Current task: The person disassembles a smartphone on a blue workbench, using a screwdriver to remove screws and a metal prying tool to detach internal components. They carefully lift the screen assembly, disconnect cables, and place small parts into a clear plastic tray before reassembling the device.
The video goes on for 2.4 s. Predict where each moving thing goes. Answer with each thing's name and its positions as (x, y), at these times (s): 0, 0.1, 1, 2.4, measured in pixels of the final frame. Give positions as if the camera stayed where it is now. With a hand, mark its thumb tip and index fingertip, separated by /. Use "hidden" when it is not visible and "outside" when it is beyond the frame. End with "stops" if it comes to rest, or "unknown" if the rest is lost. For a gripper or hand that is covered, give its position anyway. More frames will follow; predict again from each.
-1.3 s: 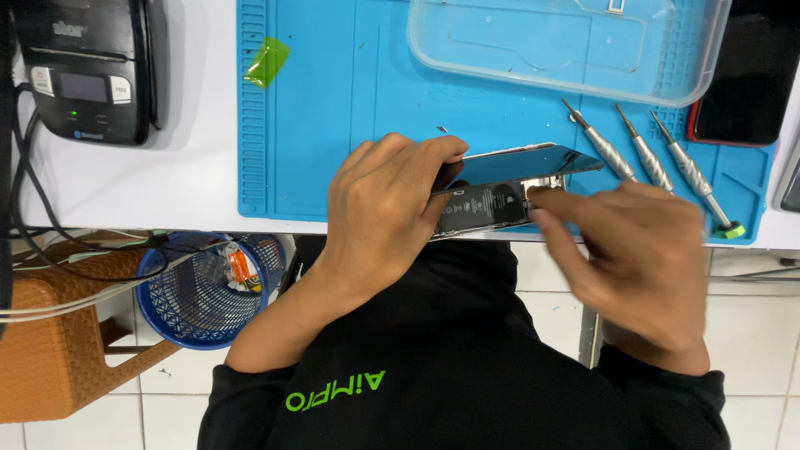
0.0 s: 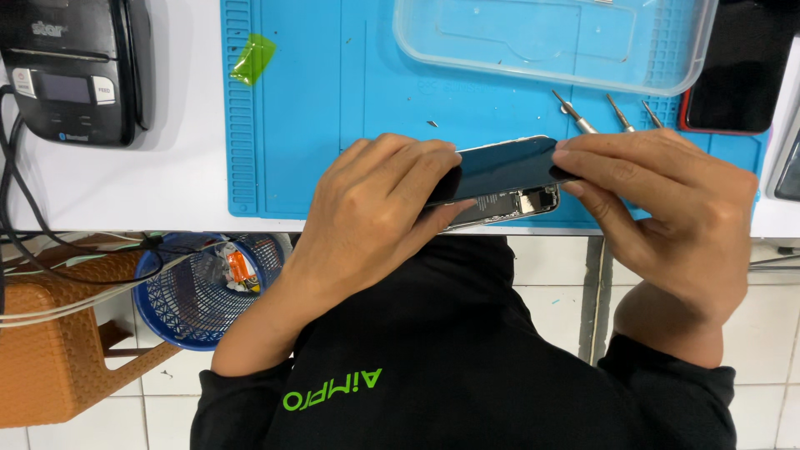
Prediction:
left hand: (469, 194)/(451, 164) (472, 209)/(451, 163) (459, 232)/(451, 175) (462, 231)/(471, 175)
right hand: (565, 176)/(562, 159) (564, 180)/(561, 161) (549, 210)/(544, 188) (540, 216)/(548, 184)

